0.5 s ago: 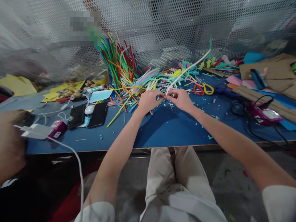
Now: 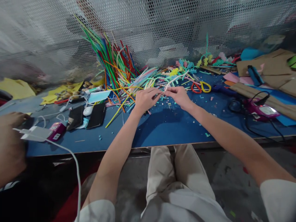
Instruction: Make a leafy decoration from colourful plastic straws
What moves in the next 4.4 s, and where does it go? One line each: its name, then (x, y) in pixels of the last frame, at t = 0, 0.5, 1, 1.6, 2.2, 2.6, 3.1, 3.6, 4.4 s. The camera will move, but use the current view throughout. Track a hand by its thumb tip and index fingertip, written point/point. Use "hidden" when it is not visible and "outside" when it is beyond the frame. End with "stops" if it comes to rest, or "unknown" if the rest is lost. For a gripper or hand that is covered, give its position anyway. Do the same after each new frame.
long pale pink pipe cleaner: (176, 78) (187, 46) (187, 53) (186, 65) (192, 57) (188, 71) (169, 73) (185, 62) (196, 64)
left hand: (161, 94)/(162, 94) (164, 97)/(163, 97) (163, 95)/(163, 95) (165, 97)/(163, 101) (164, 97)/(163, 101) (163, 97)/(162, 99) (164, 94)/(163, 95) (163, 94)/(162, 94) unknown

